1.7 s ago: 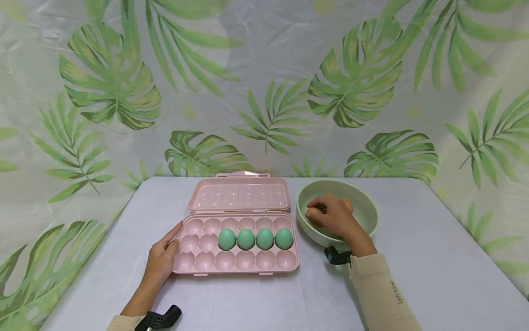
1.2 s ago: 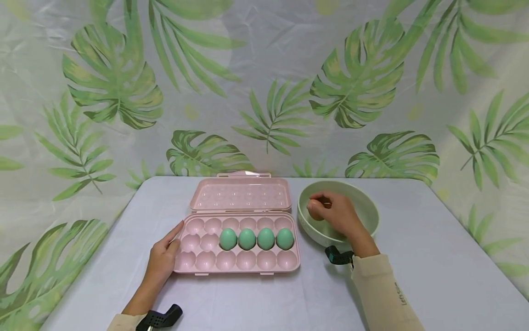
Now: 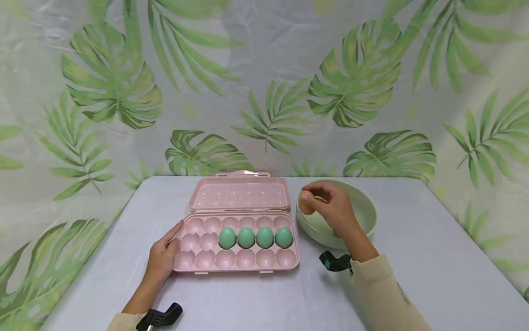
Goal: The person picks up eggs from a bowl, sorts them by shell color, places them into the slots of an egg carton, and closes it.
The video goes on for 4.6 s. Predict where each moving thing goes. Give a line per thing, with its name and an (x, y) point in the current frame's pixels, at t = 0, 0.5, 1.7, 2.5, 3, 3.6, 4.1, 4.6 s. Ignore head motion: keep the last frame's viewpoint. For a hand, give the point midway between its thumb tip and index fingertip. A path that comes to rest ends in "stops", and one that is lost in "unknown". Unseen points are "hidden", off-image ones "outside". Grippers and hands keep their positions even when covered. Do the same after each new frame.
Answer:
brown egg: (307, 202) (299, 213) (289, 237) (287, 247) (286, 252) (285, 257) stops
right hand: (306, 193) (300, 204) (289, 229) (286, 238) (284, 244) (285, 248) (285, 248) (286, 243)

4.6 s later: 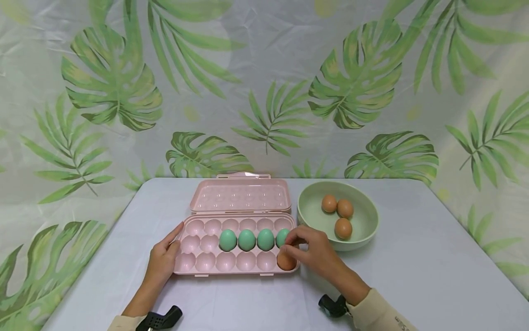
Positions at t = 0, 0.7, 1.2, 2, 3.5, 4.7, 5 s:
right hand: (287, 246) (304, 229) (311, 225) (328, 215) (339, 214) (335, 224) (334, 225)

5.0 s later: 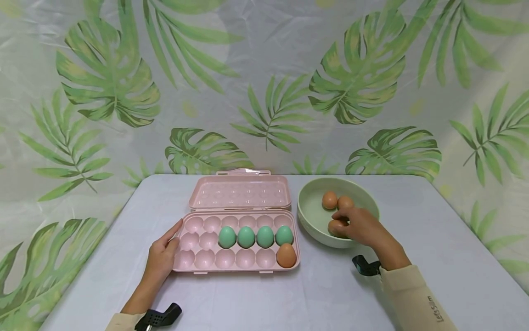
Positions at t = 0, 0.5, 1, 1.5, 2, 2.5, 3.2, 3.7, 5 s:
brown egg: (337, 228) (337, 228) (338, 224) (338, 220) (338, 216) (333, 212) (326, 211) (319, 212) (293, 222)
right hand: (335, 222) (336, 221) (337, 218) (338, 215) (337, 212) (335, 206) (327, 205) (321, 206) (295, 216)

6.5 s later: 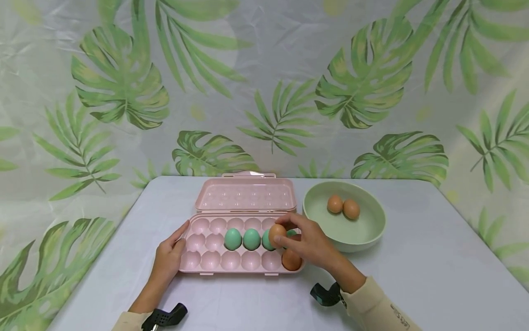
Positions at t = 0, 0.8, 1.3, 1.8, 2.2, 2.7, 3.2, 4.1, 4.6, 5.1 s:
brown egg: (278, 235) (274, 243) (272, 249) (271, 254) (270, 258) stops
right hand: (279, 230) (275, 239) (274, 245) (273, 249) (272, 251) (273, 254) (274, 251) (293, 226) (305, 214) (315, 209)

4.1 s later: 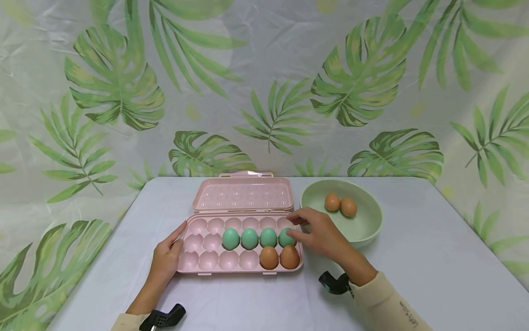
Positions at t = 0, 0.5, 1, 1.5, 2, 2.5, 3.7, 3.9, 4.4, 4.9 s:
brown egg: (332, 202) (332, 202) (332, 202) (332, 202) (332, 202) (332, 202) (326, 200) (326, 201) (323, 203) (317, 211)
right hand: (290, 225) (302, 213) (312, 207) (316, 198) (323, 191) (328, 193) (329, 197) (328, 199) (326, 200) (320, 206)

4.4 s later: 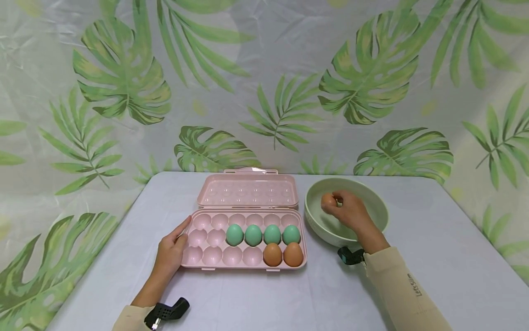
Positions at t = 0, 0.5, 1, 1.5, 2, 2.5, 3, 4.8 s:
brown egg: (329, 202) (323, 210) (321, 213) (321, 214) (322, 214) (322, 211) (322, 203) (309, 202)
right hand: (331, 199) (325, 204) (323, 206) (321, 210) (321, 209) (322, 205) (323, 200) (308, 199)

